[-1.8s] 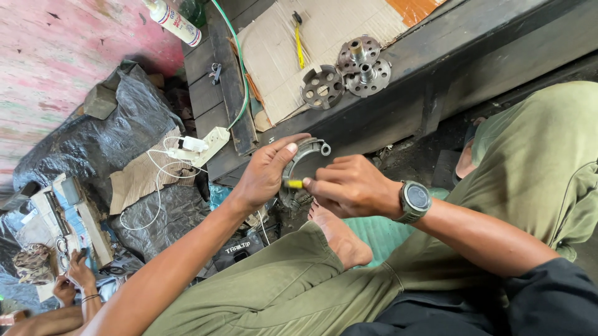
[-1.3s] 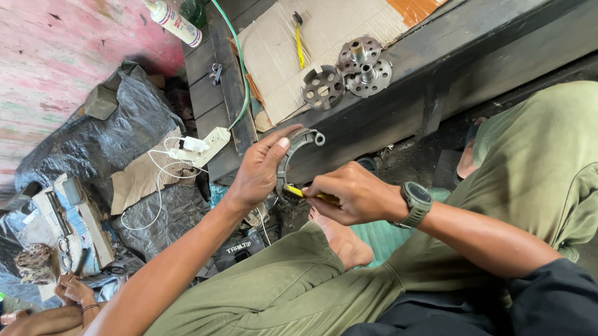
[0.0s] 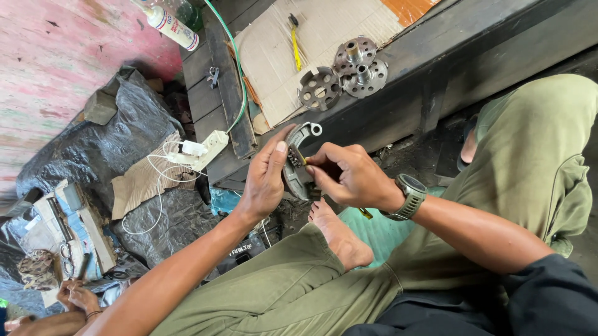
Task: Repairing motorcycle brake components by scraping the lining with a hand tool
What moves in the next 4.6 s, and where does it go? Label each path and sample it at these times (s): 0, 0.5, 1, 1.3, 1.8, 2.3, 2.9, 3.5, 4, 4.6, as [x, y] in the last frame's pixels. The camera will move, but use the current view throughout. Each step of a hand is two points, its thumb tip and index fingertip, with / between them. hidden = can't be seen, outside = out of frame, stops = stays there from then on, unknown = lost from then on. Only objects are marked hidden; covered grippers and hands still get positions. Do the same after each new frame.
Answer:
curved metal brake shoe: [289, 164] [299, 163] [307, 163] [299, 158] [289, 157] [292, 170] stops
yellow-handled wire brush: [329, 180] [334, 175] [338, 175] [334, 185] [345, 171] [327, 134] [337, 131] [342, 125] [333, 140] [332, 146]
left hand: [285, 146]/[299, 123] [287, 150]/[294, 123] [296, 156]/[295, 126] [290, 155]/[292, 127] [278, 146]/[284, 119] [281, 149]/[294, 131] [283, 147]/[300, 134] [282, 147]/[301, 135] [286, 148]/[303, 134] [283, 147]/[299, 131]
right hand: [314, 170]/[313, 168] [318, 161]/[317, 157] [323, 152]/[324, 150] [317, 165]/[317, 159] [328, 159]/[326, 157] [329, 133]/[324, 126] [325, 139]/[321, 134] [326, 135]/[330, 133] [317, 149]/[322, 147] [317, 150]/[322, 151]

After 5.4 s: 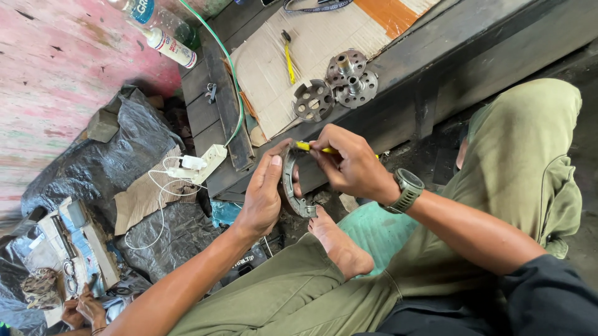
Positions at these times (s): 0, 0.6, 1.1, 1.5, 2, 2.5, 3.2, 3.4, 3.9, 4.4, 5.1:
curved metal brake shoe: [288, 181] [287, 182] [287, 180] [283, 163] [290, 161] [291, 171] stops
yellow-handled wire brush: [330, 150] [323, 157] [321, 169] [333, 130] [328, 144] [328, 158] [321, 163] [326, 162] [329, 153] [344, 138] [344, 139]
left hand: [277, 159]/[290, 141] [277, 158]/[291, 139] [277, 156]/[289, 136] [273, 158]/[274, 131] [296, 175]/[272, 142] [283, 163]/[292, 148] [278, 159]/[290, 150] [277, 160]/[290, 152] [279, 163]/[291, 154] stops
right hand: [316, 153]/[318, 154] [312, 159]/[314, 159] [306, 173]/[312, 178] [336, 134]/[333, 128] [331, 145]/[327, 136] [315, 166]/[316, 166] [312, 168]/[318, 171] [311, 175]/[320, 178] [317, 163]/[319, 169] [326, 147]/[328, 153] [326, 150]/[330, 154]

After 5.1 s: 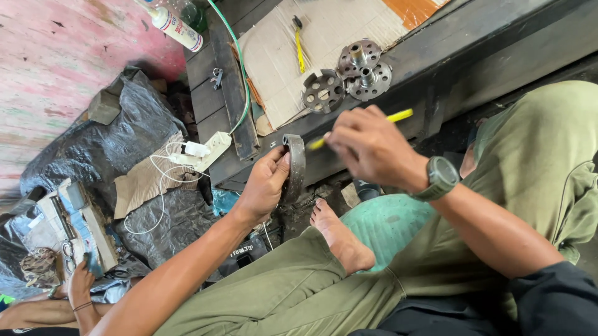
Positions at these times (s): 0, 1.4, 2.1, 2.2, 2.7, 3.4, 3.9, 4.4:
curved metal brake shoe: [295, 168] [297, 166] [289, 161] stops
yellow-handled wire brush: [353, 132] [327, 173] [340, 149] [326, 174] [335, 158] [327, 175] [340, 150] [352, 129]
left hand: [289, 155]/[300, 147] [287, 154]/[288, 137] [278, 151]/[273, 133] [281, 150]/[276, 131] [277, 147]/[270, 131] [280, 149]/[273, 131] [280, 152]/[270, 129] [283, 155]/[273, 123]
right hand: [334, 142]/[338, 147] [312, 186]/[311, 191] [317, 163]/[325, 167] [305, 191]/[309, 192] [317, 171]/[320, 176] [307, 195]/[313, 198] [319, 162]/[323, 168] [328, 140]/[335, 148]

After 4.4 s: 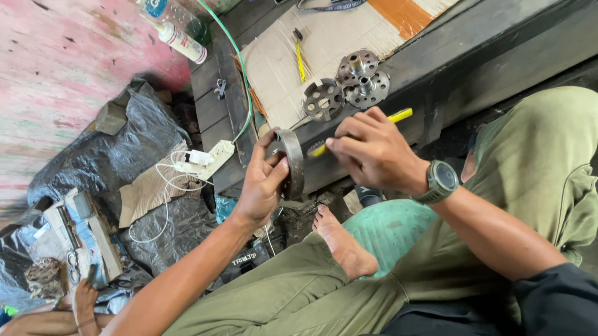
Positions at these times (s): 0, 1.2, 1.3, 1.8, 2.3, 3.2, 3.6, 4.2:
yellow-handled wire brush: [355, 134] [357, 134] [340, 161] [343, 152] [363, 128] [353, 143] [351, 146] [342, 158]
left hand: [286, 159]/[276, 128] [294, 166]/[283, 128] [296, 166]/[287, 127] [295, 171]/[288, 127] [291, 171]/[284, 131] [293, 168]/[284, 130] [292, 166]/[288, 136] [300, 170]/[301, 153]
right hand: [331, 145]/[337, 153] [335, 143]/[344, 150] [322, 175]/[327, 183] [325, 163]/[328, 171] [337, 136]/[339, 141] [331, 153]/[336, 158] [331, 156]/[332, 157] [327, 164]/[332, 166]

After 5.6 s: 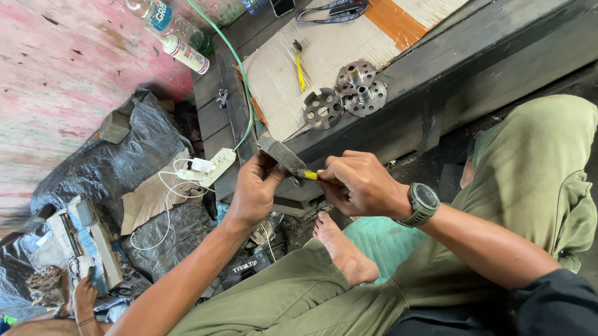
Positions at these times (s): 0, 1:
curved metal brake shoe: [285, 159] [299, 171]
left hand: [287, 165]/[291, 153] [310, 184]/[316, 178]

